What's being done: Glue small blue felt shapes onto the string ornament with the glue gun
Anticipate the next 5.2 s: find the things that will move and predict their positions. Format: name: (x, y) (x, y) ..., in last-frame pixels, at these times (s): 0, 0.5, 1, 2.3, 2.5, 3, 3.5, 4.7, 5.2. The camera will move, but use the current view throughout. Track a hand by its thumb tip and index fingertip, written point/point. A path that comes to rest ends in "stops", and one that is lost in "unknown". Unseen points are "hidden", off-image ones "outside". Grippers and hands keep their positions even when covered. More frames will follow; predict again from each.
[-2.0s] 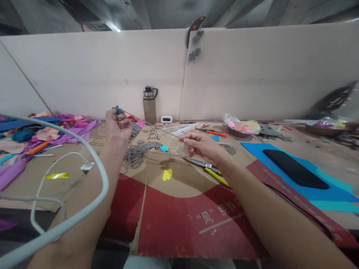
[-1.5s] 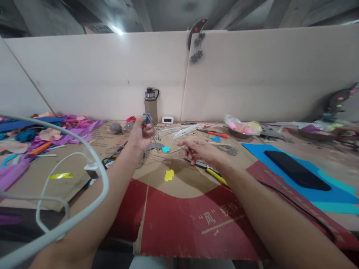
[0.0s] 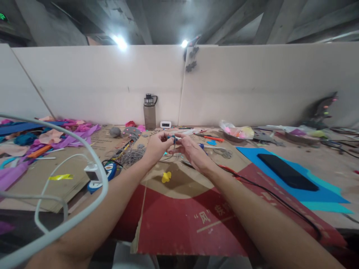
blue felt shape on grey string: (174, 140) (176, 142) (179, 141) (165, 133) (165, 134) (166, 135) (168, 134) (163, 136) (164, 135)
blue hot glue gun: hidden hidden hidden (197, 148) (197, 148) (196, 147) (199, 142) (185, 131) (186, 131)
left hand: (175, 138)/(174, 138) (179, 141)/(176, 141) (180, 141)/(179, 142) (167, 133)/(163, 136) (166, 132)/(162, 134) (169, 133)/(165, 136) (171, 134)/(165, 137) (165, 133)/(161, 136) (166, 134)/(163, 137)
right hand: (181, 138)/(173, 135) (179, 142)/(179, 143) (181, 140)/(184, 144) (201, 140)/(203, 145) (201, 143)/(202, 149) (200, 146)/(203, 149) (199, 146)/(199, 147) (186, 142)/(183, 135) (186, 141)/(184, 132)

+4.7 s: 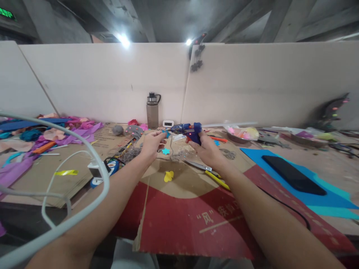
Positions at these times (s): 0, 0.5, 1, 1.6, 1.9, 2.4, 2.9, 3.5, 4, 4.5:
blue hot glue gun: (190, 130) (190, 131) (190, 131) (188, 132) (184, 135) (190, 131) (191, 130) (189, 132) (185, 136) (193, 128)

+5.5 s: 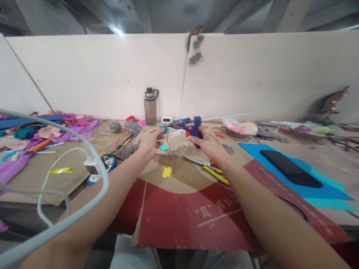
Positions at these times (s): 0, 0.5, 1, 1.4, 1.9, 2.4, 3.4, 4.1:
blue hot glue gun: (190, 124) (179, 134) (190, 123) (194, 122) (195, 123) (192, 124) (189, 125) (179, 133)
right hand: (189, 137)/(190, 135) (190, 141)/(179, 131) (188, 137)/(185, 128) (192, 133)/(194, 130) (194, 133)/(196, 130) (191, 134)/(192, 131) (187, 137)/(187, 122) (189, 140)/(178, 130)

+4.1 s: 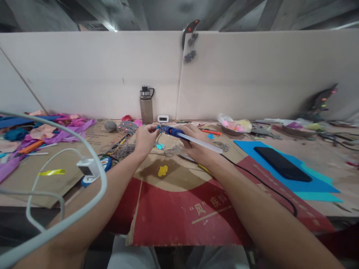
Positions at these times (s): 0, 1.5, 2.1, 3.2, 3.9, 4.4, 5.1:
blue felt shape on grey string: (158, 129) (167, 132) (169, 133) (171, 131) (178, 139) (177, 140) (179, 134)
blue hot glue gun: (173, 132) (193, 138) (206, 142) (206, 142) hidden hidden hidden
left hand: (160, 131)/(161, 131) (169, 132)/(166, 132) (170, 133)/(167, 135) (173, 134)/(167, 135) (176, 134)/(175, 139) (176, 138)/(174, 140) (179, 136)/(175, 137)
right hand: (184, 139)/(172, 129) (196, 133)/(199, 133) (179, 137)/(178, 138) (178, 132)/(177, 137) (182, 135)/(178, 137) (181, 135)/(180, 138) (183, 133)/(182, 135)

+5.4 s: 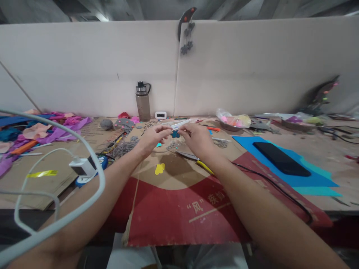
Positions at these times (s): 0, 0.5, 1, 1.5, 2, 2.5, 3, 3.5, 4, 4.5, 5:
left hand: (171, 132)/(173, 131) (173, 137)/(170, 137) (175, 137)/(169, 132) (174, 139)/(171, 134) (177, 139)/(177, 136) (180, 139)/(180, 138) (180, 138)/(179, 137) (177, 137)/(176, 139) (177, 138)/(175, 140) (174, 136)/(170, 139) (177, 137)/(175, 139)
right hand: (180, 131)/(179, 134) (177, 131)/(175, 131) (180, 130)/(179, 132) (179, 129)/(179, 135) (177, 129)/(181, 139) (177, 128)/(185, 142) (178, 127)/(186, 140) (176, 128)/(184, 142) (174, 131)/(177, 145) (174, 133)/(177, 134) (177, 134)/(178, 135)

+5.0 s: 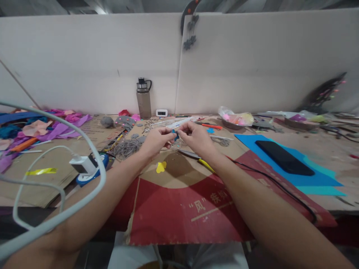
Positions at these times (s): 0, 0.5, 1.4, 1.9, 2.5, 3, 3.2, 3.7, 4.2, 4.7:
blue felt shape on grey string: (175, 135) (176, 135) (173, 135) (173, 132) (176, 134) (142, 113) (132, 110) (146, 116) (157, 119) (155, 119)
blue hot glue gun: hidden hidden hidden hidden hidden hidden hidden (197, 133) (196, 134) (192, 108)
left hand: (179, 135)/(177, 136) (177, 135)/(175, 137) (174, 130)/(173, 132) (174, 129)/(171, 131) (176, 129)/(175, 132) (140, 112)/(140, 113) (130, 110)/(130, 110) (143, 113)/(143, 115) (157, 116)/(155, 118) (154, 117)/(153, 119)
right hand: (179, 132)/(180, 133) (178, 130)/(180, 133) (178, 132)/(176, 129) (177, 130)/(179, 133) (179, 129)/(180, 133) (179, 129)/(178, 133) (180, 128)/(179, 133) (177, 147)/(180, 154) (197, 140)/(201, 142) (190, 125)/(188, 115)

